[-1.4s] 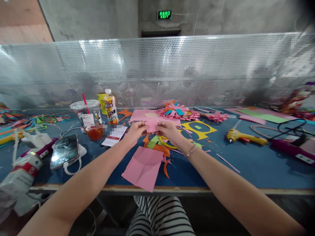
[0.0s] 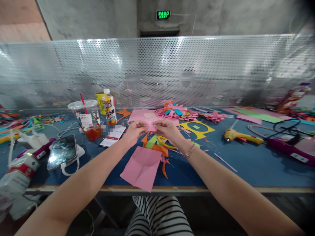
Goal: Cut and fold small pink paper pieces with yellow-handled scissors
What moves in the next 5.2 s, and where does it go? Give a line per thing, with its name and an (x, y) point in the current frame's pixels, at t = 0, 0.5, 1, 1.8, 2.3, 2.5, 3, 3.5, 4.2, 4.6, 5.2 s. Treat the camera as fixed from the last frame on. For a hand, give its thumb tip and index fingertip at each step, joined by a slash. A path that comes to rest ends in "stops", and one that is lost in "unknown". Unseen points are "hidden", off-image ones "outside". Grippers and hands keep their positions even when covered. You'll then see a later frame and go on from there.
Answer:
left hand: (149, 127)/(146, 125) (148, 125)/(145, 120) (149, 125)/(149, 123) (151, 129)/(149, 125) (152, 128)/(150, 126) (151, 127)/(150, 126) (153, 131)/(152, 127) (154, 133)/(151, 128) (153, 133)/(152, 127) (153, 132)/(152, 127) (155, 131)/(151, 130)

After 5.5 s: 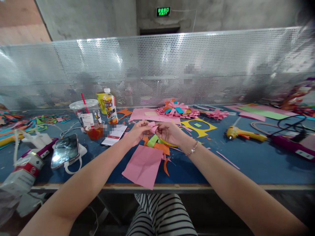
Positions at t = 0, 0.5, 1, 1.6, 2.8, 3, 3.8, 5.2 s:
right hand: (158, 129)/(155, 124) (152, 127)/(153, 129) (153, 128)/(151, 129) (153, 129)/(154, 128) (153, 127)/(152, 124) (153, 126)/(152, 124) stops

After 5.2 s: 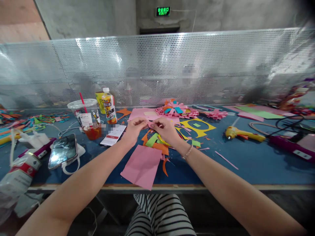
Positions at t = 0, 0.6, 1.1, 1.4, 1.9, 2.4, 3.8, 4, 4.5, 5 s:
left hand: (149, 121)/(148, 121) (147, 120)/(146, 121) (149, 125)/(147, 121) (149, 126)/(147, 123) (150, 126)/(147, 124) (150, 128)/(148, 125) (151, 123)/(149, 123) stops
right hand: (151, 124)/(151, 126) (154, 123)/(151, 123) (157, 122)/(152, 119) (157, 122)/(152, 118) (157, 124)/(151, 120) (157, 125)/(153, 123) (153, 126)/(150, 123) (153, 125)/(150, 122) (155, 126)/(153, 119) (155, 124)/(151, 121)

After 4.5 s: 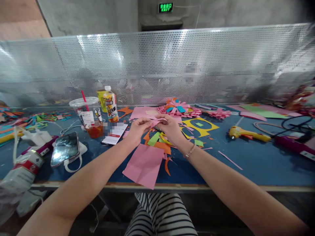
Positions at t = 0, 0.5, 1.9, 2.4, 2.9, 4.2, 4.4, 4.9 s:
right hand: (157, 125)/(156, 118) (157, 123)/(153, 120) (155, 124)/(157, 116) (155, 123)/(154, 120) (154, 123)/(155, 120) (153, 126)/(154, 127) (153, 126)/(154, 128) (154, 124)/(154, 125)

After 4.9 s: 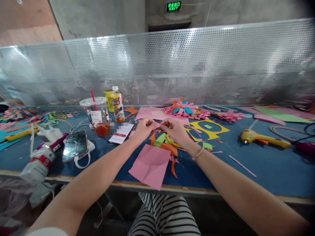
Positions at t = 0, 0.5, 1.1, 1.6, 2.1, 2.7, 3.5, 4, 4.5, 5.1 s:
left hand: (157, 123)/(155, 125) (157, 125)/(156, 125) (156, 125)/(156, 125) (157, 123)/(156, 124) (158, 122)/(156, 123) (158, 123)/(157, 125) (158, 121)/(157, 126) (155, 121)/(154, 130) (157, 124)/(155, 130) (158, 127)/(157, 132)
right hand: (161, 125)/(160, 126) (162, 125)/(158, 123) (163, 126)/(157, 127) (162, 128)/(157, 130) (162, 122)/(161, 126) (161, 123)/(161, 128) (160, 125)/(161, 130) stops

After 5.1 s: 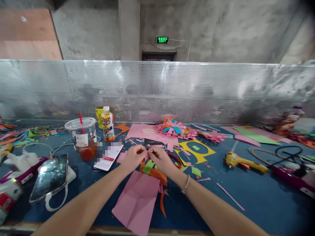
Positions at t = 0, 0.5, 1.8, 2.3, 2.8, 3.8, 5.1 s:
small folded pink paper piece: (148, 155) (148, 150) (152, 150) (151, 149) (150, 150) (149, 153) (150, 148)
left hand: (147, 152)/(145, 156) (148, 152)/(147, 153) (150, 155)/(151, 157) (151, 153)/(150, 154) (151, 153)/(150, 155) (149, 150)/(149, 152) (148, 149)/(146, 148)
right hand: (149, 151)/(149, 156) (152, 151)/(150, 147) (153, 146)/(152, 149) (153, 146)/(152, 150) (151, 149)/(151, 151) (151, 151)/(149, 154) (153, 149)/(151, 146)

